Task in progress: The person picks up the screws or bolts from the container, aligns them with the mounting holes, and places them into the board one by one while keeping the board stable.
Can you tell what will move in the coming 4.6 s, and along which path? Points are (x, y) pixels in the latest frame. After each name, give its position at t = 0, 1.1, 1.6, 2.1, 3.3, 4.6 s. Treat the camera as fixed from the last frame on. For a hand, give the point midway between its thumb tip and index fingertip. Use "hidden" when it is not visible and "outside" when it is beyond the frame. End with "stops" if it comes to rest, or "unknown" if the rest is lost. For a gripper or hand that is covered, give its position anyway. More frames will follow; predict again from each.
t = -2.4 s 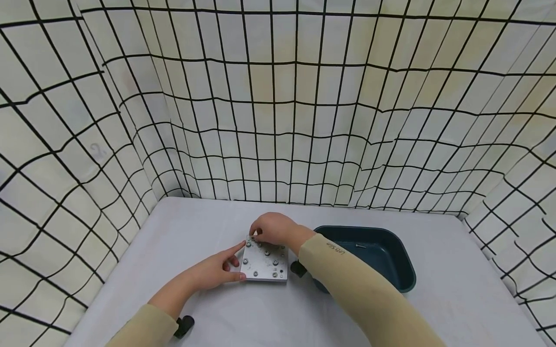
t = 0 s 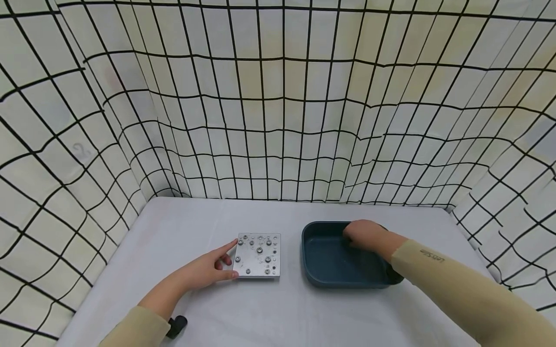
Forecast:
small silver screw: hidden hidden (338, 238) (331, 234) (264, 227) (260, 233)
right hand: (337, 244) (337, 245) (327, 239) (319, 232) (253, 225) (249, 235)

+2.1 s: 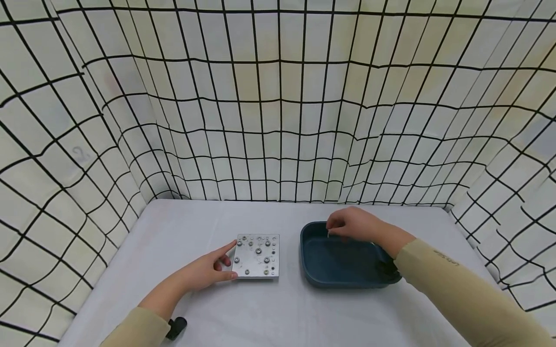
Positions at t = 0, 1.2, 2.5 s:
small silver screw: (328, 234) (262, 228) (258, 234)
right hand: (317, 232) (251, 226) (247, 236)

